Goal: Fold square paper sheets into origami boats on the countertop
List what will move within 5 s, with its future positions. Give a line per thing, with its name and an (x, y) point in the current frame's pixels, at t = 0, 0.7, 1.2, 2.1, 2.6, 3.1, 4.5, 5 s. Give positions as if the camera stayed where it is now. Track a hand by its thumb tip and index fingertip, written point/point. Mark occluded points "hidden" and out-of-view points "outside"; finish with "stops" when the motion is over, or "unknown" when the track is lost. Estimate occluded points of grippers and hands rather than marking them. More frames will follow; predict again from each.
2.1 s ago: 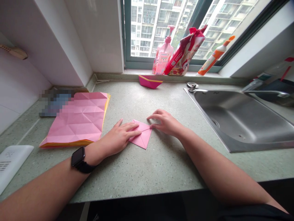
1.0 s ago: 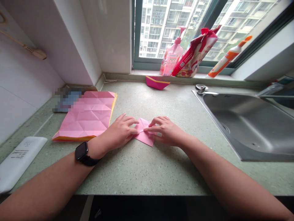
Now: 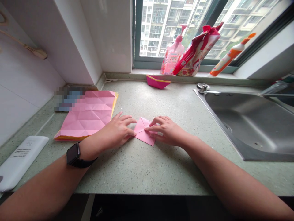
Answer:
light pink origami paper boat: (145, 131) (145, 131) (144, 131) (147, 121) (144, 136) (144, 127) (144, 124) (143, 124)
left hand: (131, 136)/(135, 139) (136, 135)/(137, 134) (137, 135)/(139, 133) (137, 122)/(134, 114) (136, 126)/(141, 115) (142, 143)/(143, 133) (135, 128)/(134, 131) (135, 127)/(130, 129)
right hand: (150, 135)/(144, 133) (155, 135)/(144, 130) (156, 134)/(145, 128) (154, 126)/(151, 126) (152, 128)/(146, 130) (150, 129)/(145, 129) (153, 128)/(152, 130) (152, 126)/(151, 124)

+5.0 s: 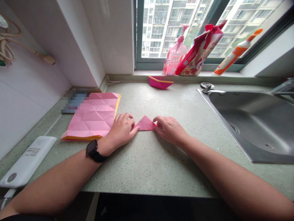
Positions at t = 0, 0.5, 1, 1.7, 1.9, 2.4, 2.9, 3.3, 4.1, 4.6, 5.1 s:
left hand: (138, 127)/(132, 130) (139, 129)/(145, 126) (142, 136)/(148, 130) (142, 140)/(146, 132) (142, 140)/(146, 132) (142, 140)/(147, 129) (141, 141)/(144, 133) (134, 137)/(138, 134) (131, 138)/(129, 137) (140, 138)/(143, 133) (139, 138)/(141, 135)
right hand: (155, 126)/(153, 124) (153, 127)/(150, 130) (151, 131)/(147, 132) (160, 131)/(158, 133) (162, 131)/(160, 133) (156, 133)/(151, 131) (150, 139)/(144, 132) (150, 139)/(144, 133) (151, 138)/(144, 133) (152, 137)/(145, 133) (157, 129)/(157, 132)

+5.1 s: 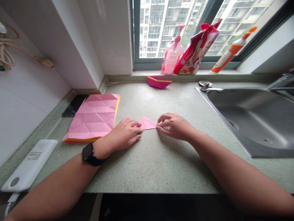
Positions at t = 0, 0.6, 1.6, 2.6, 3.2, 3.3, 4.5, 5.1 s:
light pink origami paper boat: (147, 124) (145, 125) (146, 120) (144, 127) (147, 127) (148, 128) (147, 130) (148, 132)
left hand: (140, 137)/(142, 135) (139, 133)/(142, 124) (141, 123)/(142, 121) (141, 125)/(144, 122) (139, 126)/(143, 121) (139, 126)/(143, 123) (147, 136)/(147, 126) (149, 136)/(151, 130)
right hand: (158, 128)/(157, 131) (155, 125)/(154, 125) (155, 126)/(151, 123) (151, 127)/(152, 114) (153, 127)/(150, 123) (154, 126)/(151, 123) (150, 132)/(148, 130) (150, 133)/(148, 129)

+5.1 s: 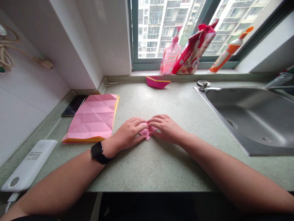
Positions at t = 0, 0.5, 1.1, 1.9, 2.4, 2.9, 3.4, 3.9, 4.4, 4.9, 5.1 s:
light pink origami paper boat: (147, 131) (148, 131) (147, 130) (147, 130) (146, 128) (146, 125) (147, 126) (147, 126) (147, 124) (146, 125) (146, 127)
left hand: (147, 136)/(149, 129) (145, 139)/(150, 137) (141, 151)/(149, 142) (141, 152)/(149, 143) (142, 128)/(141, 124) (142, 127)/(141, 122) (147, 128)/(147, 127) (143, 124)/(143, 124) (137, 121)/(136, 122) (131, 124)/(137, 125) (140, 131)/(140, 128)
right hand: (149, 132)/(147, 129) (149, 134)/(146, 129) (152, 132)/(148, 129) (155, 126)/(152, 122) (150, 130)/(148, 123) (153, 123)/(150, 119) (150, 127)/(149, 127) (152, 124)/(151, 125) (159, 119)/(157, 120) (159, 124)/(156, 126) (156, 127)/(155, 129)

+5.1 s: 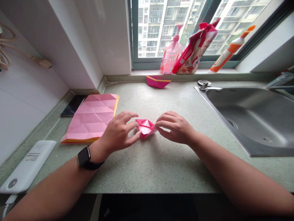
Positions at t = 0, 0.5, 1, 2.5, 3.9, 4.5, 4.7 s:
light pink origami paper boat: (146, 128) (145, 128) (144, 126) (146, 127) (152, 129) (152, 130) (154, 126)
left hand: (140, 131)/(140, 128) (139, 132)/(139, 132) (135, 126)/(135, 129) (136, 130)/(137, 131) (139, 127)/(141, 128) (144, 132)/(143, 124) (144, 130)/(143, 121)

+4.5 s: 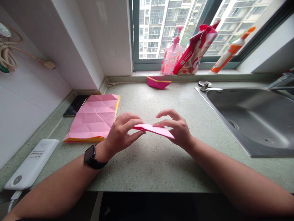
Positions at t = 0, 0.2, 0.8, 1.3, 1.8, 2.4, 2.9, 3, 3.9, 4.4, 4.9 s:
light pink origami paper boat: (153, 130) (154, 126) (152, 116) (147, 122) (146, 122) (144, 120) (140, 115) (140, 115) (141, 113) (142, 117) (144, 119)
left hand: (145, 131)/(144, 124) (144, 130)/(143, 121) (141, 122)/(137, 124) (134, 126)/(137, 120) (137, 123)/(135, 112) (134, 117)/(135, 113) (131, 114)/(131, 106) (132, 115)/(133, 108) (141, 123)/(138, 108) (143, 128)/(140, 110) (142, 130)/(144, 111)
right hand: (154, 128)/(153, 128) (157, 126)/(156, 125) (158, 121)/(157, 117) (160, 122)/(159, 121) (158, 121)/(155, 116) (145, 124)/(146, 120) (142, 117)/(146, 119) (144, 117)/(147, 119) (150, 113)/(149, 113) (146, 127)/(146, 125) (149, 131)/(147, 129)

